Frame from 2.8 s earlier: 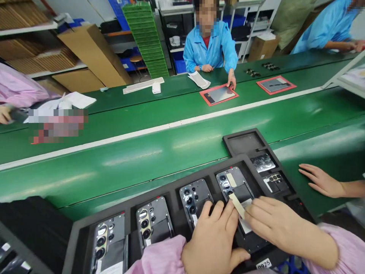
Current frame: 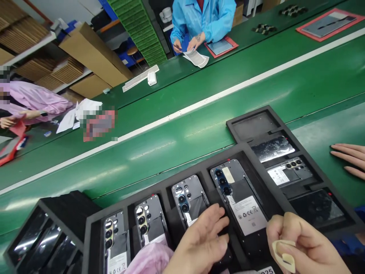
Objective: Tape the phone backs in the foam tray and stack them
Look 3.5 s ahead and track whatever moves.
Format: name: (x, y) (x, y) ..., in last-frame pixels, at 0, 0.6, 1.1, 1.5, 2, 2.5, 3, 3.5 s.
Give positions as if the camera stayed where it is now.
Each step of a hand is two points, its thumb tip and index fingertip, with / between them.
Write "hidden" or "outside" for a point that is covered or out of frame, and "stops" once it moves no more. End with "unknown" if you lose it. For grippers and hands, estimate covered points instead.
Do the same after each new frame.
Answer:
phone with blue camera rings and tape patch: (242, 207) (251, 201) outside outside outside outside outside outside
left hand: (220, 239)/(217, 206) (265, 212)/(253, 205) unknown

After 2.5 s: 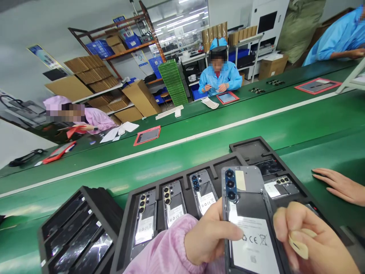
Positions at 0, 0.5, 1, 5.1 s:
phone with blue camera rings and tape patch: (250, 228) (246, 222) (247, 220) (248, 213)
strip of beige masking tape: (300, 244) (288, 230) (285, 222) hidden
left hand: (247, 237)/(250, 211) (248, 236)/(244, 209) (247, 233)/(240, 208) (247, 234)/(249, 221)
right hand: (285, 228)/(289, 234) (276, 221)/(285, 225) (273, 214)/(269, 212) unknown

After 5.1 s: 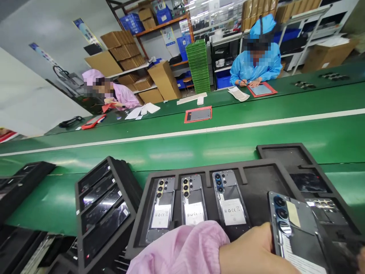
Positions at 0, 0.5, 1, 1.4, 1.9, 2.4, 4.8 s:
phone with blue camera rings and tape patch: (301, 247) (293, 239) (287, 231) (308, 254) outside outside hidden

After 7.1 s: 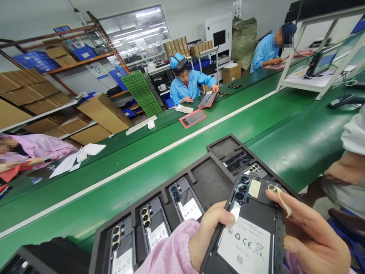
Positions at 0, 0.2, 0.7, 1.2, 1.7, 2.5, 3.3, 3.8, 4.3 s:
phone with blue camera rings and tape patch: (249, 232) (256, 232) (258, 228) (234, 230) (221, 229) (229, 225) (218, 212) (223, 215) (231, 212)
strip of beige masking tape: (281, 198) (284, 199) (285, 197) (251, 197) (234, 213) (228, 166) (221, 172) (219, 170) (231, 158)
left hand: (231, 217)/(240, 218) (238, 228)/(249, 220) (245, 233)/(250, 217) (221, 209)/(233, 218) (208, 212)/(224, 219) (220, 211)/(225, 215) unknown
right hand: (284, 230)/(284, 194) (288, 228)/(286, 195) (282, 216)/(286, 193) (251, 218)/(249, 192) (235, 230)/(229, 205) (226, 191)/(227, 162) (220, 195)/(221, 167) (221, 197)/(220, 168) (224, 181)/(225, 158)

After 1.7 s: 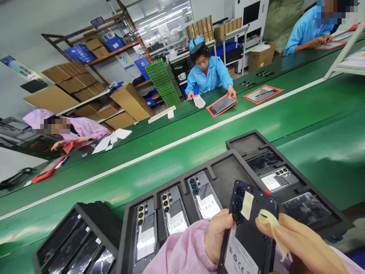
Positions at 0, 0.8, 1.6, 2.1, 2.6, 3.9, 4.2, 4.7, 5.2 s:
phone with blue camera rings and tape patch: (249, 237) (257, 234) (247, 219) (248, 221) (256, 218) (237, 185) stops
strip of beige masking tape: (274, 229) (263, 170) (254, 176) (251, 173) (266, 161) (223, 200) (224, 199) (221, 200) (229, 197)
left hand: (233, 216)/(250, 226) (248, 218)/(251, 221) unknown
right hand: (270, 247)/(275, 223) (257, 197)/(263, 166) (251, 201)/(256, 170) (252, 205)/(254, 171) (255, 185)/(259, 160) unknown

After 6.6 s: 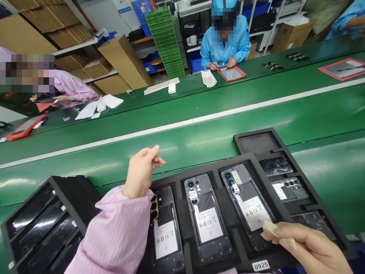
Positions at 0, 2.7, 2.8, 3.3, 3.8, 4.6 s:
strip of beige masking tape: (273, 230) (249, 203) (242, 193) (236, 190) stops
left hand: (162, 149)/(154, 157) (260, 252)/(260, 236) (259, 252)/(259, 241) (248, 225)/(243, 213) (249, 227)/(243, 213) (246, 222)/(241, 211)
right hand: (279, 235)/(271, 234) (245, 193)/(252, 194) (241, 185)/(245, 185) (236, 181)/(226, 178) (234, 180)/(227, 177) (233, 176)/(229, 180)

